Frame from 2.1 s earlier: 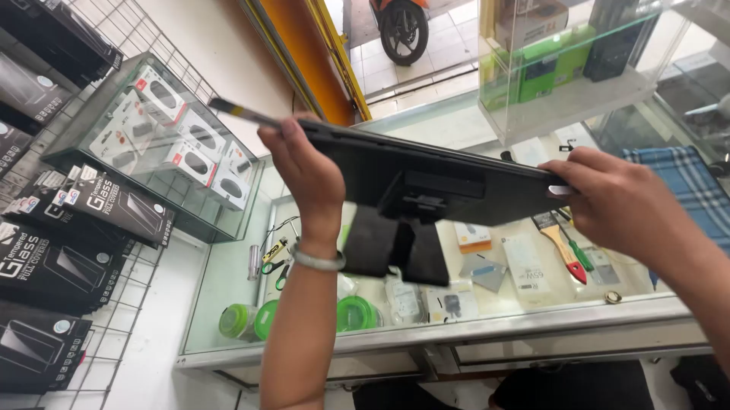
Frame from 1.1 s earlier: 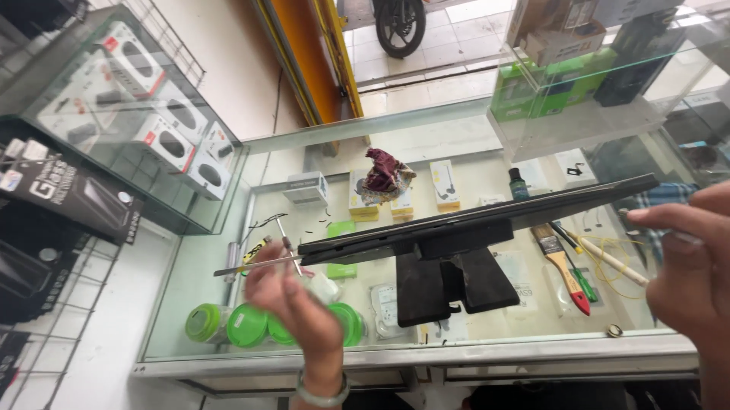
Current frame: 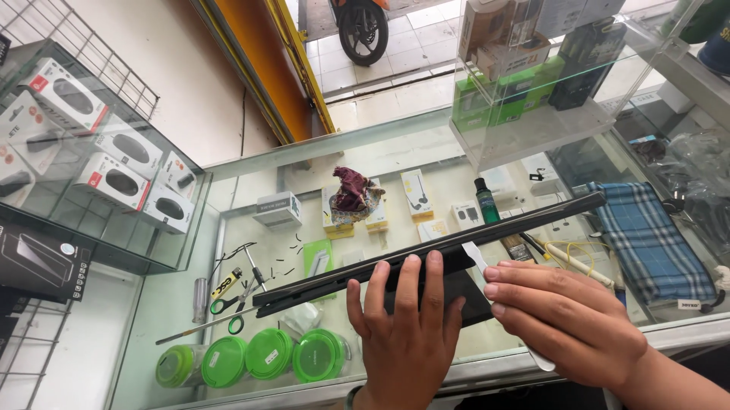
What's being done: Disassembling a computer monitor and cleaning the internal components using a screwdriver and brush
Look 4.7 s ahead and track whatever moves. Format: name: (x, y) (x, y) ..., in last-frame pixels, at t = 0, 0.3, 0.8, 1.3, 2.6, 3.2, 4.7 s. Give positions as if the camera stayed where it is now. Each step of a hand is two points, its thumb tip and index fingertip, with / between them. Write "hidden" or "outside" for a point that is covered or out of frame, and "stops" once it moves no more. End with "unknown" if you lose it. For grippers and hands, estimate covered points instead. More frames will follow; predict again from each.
flat metal pry tool: (505, 303) (500, 298) (533, 260) (551, 269) (543, 243) (565, 236) (549, 234)
left hand: (463, 298)/(436, 259) (459, 289)/(434, 257) (458, 288)/(432, 260) (459, 286)/(434, 260) (386, 388)/(393, 372) (379, 382)/(371, 362) (505, 256)/(495, 222)
right hand: (503, 319)/(495, 310) (496, 313)/(485, 303) (529, 246)/(500, 260) (557, 274)/(537, 267) (545, 230)/(537, 246) (566, 226)/(546, 240) (549, 270)/(548, 263)

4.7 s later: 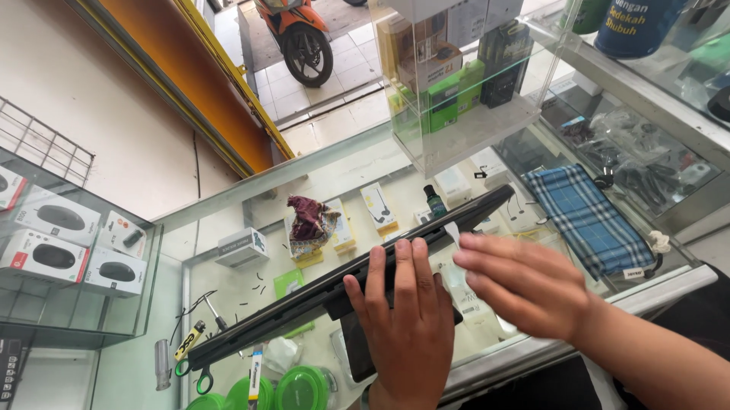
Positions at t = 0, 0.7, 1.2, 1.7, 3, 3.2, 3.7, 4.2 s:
flat metal pry tool: (465, 248) (471, 202) (523, 247) (505, 257) (534, 234) (539, 235) (490, 243) (504, 169)
right hand: (471, 284)/(468, 277) (471, 198)/(455, 213) (551, 272)/(513, 251) (498, 271)/(497, 265) (541, 241)/(521, 242) (542, 239)/(527, 231) (484, 265)/(492, 268) (493, 170)/(483, 185)

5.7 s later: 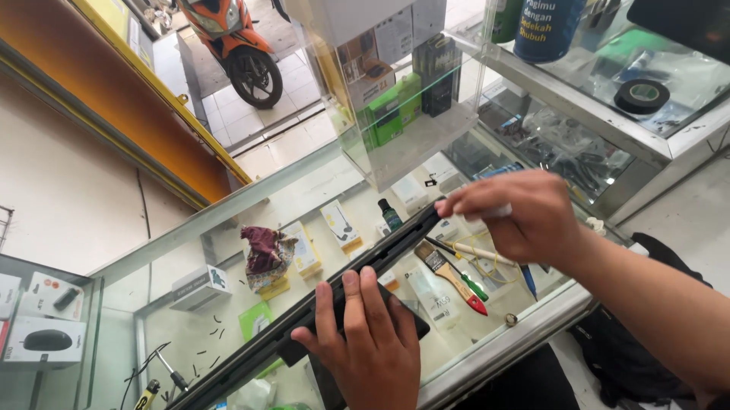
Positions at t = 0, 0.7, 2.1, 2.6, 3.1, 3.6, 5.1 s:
black computer monitor with stand: (314, 317) (305, 324) (267, 364) (257, 385) (252, 384) (264, 383) (282, 355)
flat metal pry tool: (479, 212) (517, 201) outside outside outside outside (467, 385)
left hand: (385, 298)/(364, 272) (393, 301)/(366, 277) outside outside outside outside (398, 359)/(366, 377)
right hand: (472, 201)/(458, 217) (522, 197)/(502, 202) outside outside outside outside (454, 383)/(435, 380)

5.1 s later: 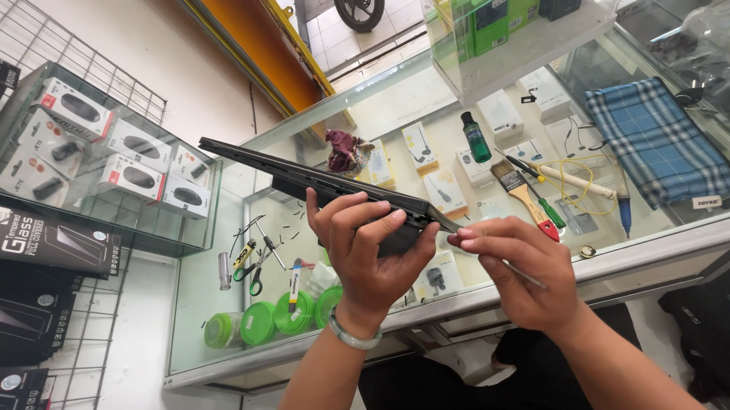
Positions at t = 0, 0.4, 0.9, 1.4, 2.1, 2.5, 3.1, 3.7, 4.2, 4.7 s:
black computer monitor with stand: (331, 190) (333, 189) (337, 188) (335, 188) (334, 188) (331, 191) (334, 189) (336, 190) (341, 190) (345, 186)
flat metal pry tool: (496, 256) (450, 268) (450, 255) (452, 252) (446, 247) (446, 243) (473, 238) (476, 237) (455, 245) (456, 238)
right hand: (484, 253)/(465, 246) (454, 312)/(445, 294) (456, 293)/(447, 275) (456, 290)/(447, 275) (446, 290)/(439, 270) (446, 277)/(437, 256) (483, 255)/(464, 251) (489, 256)/(470, 251) (469, 279)/(454, 268) (463, 276)/(451, 258)

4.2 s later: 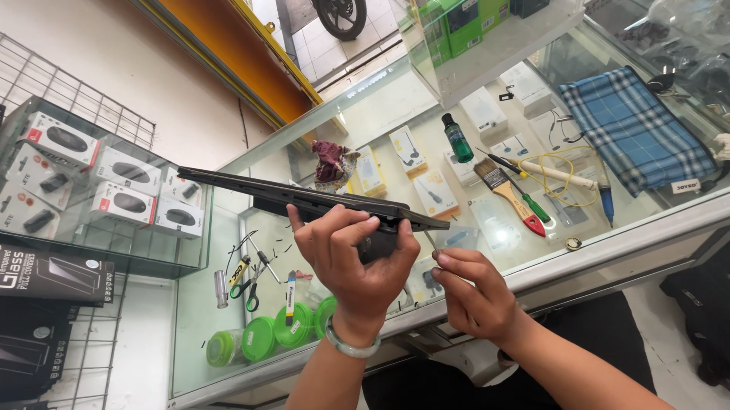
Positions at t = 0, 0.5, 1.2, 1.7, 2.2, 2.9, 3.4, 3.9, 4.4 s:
black computer monitor with stand: (313, 204) (317, 200) (313, 201) (315, 199) (321, 198) (312, 197) (302, 193) (297, 194) (305, 195)
flat metal pry tool: (435, 248) (436, 241) (440, 232) (487, 218) (444, 234) (438, 241) (434, 232) (434, 222) (447, 213)
right hand: (451, 281)/(436, 271) (446, 278)/(433, 261) (447, 257)/(435, 245) (470, 220)/(456, 220) (445, 268)/(437, 250) (444, 278)/(433, 264) (438, 268)/(429, 252) (447, 245)/(432, 235) (457, 226)/(442, 223)

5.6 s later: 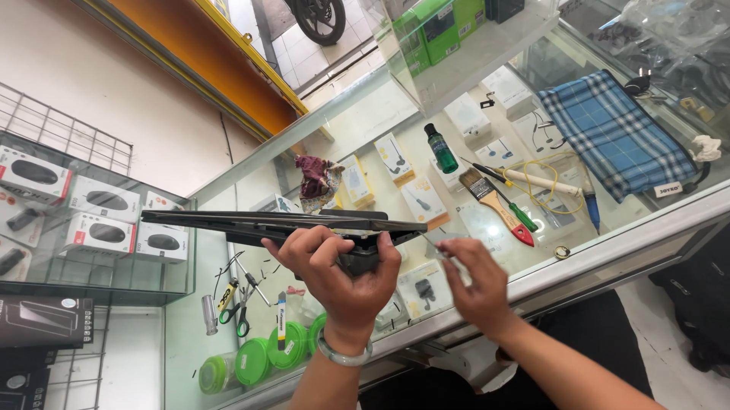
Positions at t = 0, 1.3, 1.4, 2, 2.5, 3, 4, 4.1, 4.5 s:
flat metal pry tool: (436, 247) (432, 244) (434, 234) (453, 233) (426, 226) (413, 248) (399, 242) (395, 246) (392, 260)
left hand: (380, 236)/(349, 249) (376, 237)/(352, 229) (375, 237)/(351, 225) (378, 236)/(350, 234) (366, 273)/(332, 288) (336, 301)/(309, 305) (308, 325)/(286, 324) (317, 319)/(293, 320) (360, 310)/(267, 295)
right hand: (445, 259)/(440, 246) (441, 264)/(433, 243) (462, 252)/(435, 235) (480, 250)/(462, 238) (427, 264)/(419, 242) (416, 283)/(406, 261) (403, 281)/(397, 270) (400, 286)/(394, 276) (394, 298)/(387, 285)

